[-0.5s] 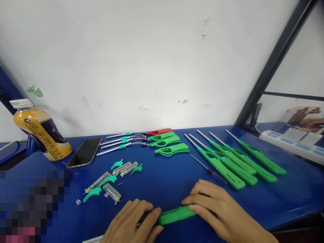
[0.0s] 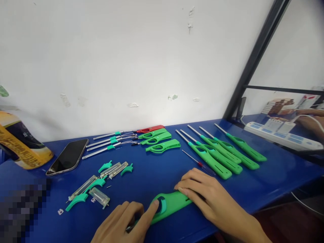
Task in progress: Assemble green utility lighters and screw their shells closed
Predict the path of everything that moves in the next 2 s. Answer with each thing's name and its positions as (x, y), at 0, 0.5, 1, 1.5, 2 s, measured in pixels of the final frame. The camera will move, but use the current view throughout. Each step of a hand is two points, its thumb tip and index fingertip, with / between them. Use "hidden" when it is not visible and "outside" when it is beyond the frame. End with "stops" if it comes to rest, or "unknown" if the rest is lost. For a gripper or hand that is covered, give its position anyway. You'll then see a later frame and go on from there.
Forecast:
right hand: (182, 189)/(172, 190) (193, 170)/(187, 166) (198, 166)/(195, 162) (199, 165)/(196, 162) (200, 166)/(192, 164)

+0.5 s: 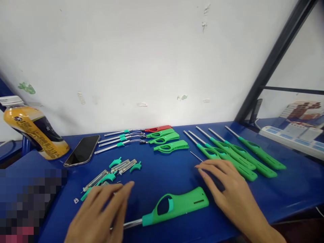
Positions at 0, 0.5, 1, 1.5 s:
red-handled screwdriver: (205, 163) (213, 164) (211, 166) (205, 167)
left hand: (123, 198)/(134, 183) (118, 179)/(120, 182) (116, 180)/(118, 183) (143, 180)/(140, 175)
right hand: (203, 172)/(196, 168) (208, 168)/(204, 164) (209, 168)/(205, 164) (209, 169)/(201, 167)

